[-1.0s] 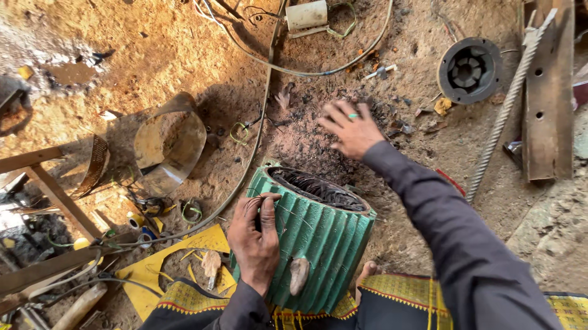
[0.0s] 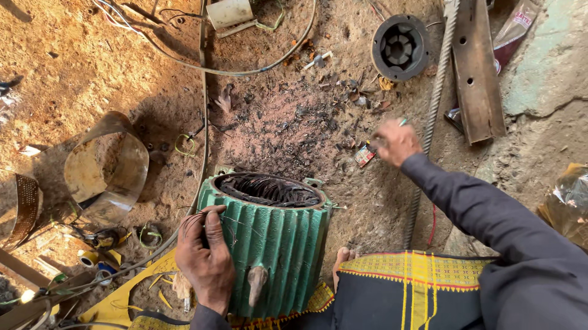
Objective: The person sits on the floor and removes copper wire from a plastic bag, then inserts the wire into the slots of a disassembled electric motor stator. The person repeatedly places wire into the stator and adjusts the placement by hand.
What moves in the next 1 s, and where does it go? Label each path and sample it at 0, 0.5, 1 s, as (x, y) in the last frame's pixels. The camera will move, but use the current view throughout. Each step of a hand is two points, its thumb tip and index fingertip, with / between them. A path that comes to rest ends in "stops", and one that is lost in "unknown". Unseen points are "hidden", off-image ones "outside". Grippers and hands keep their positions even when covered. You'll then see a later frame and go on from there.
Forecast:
small metal tool: (375, 144) (374, 135) (401, 162)
right hand: (375, 142)/(376, 138) (370, 132)/(375, 130) (395, 163)/(396, 158)

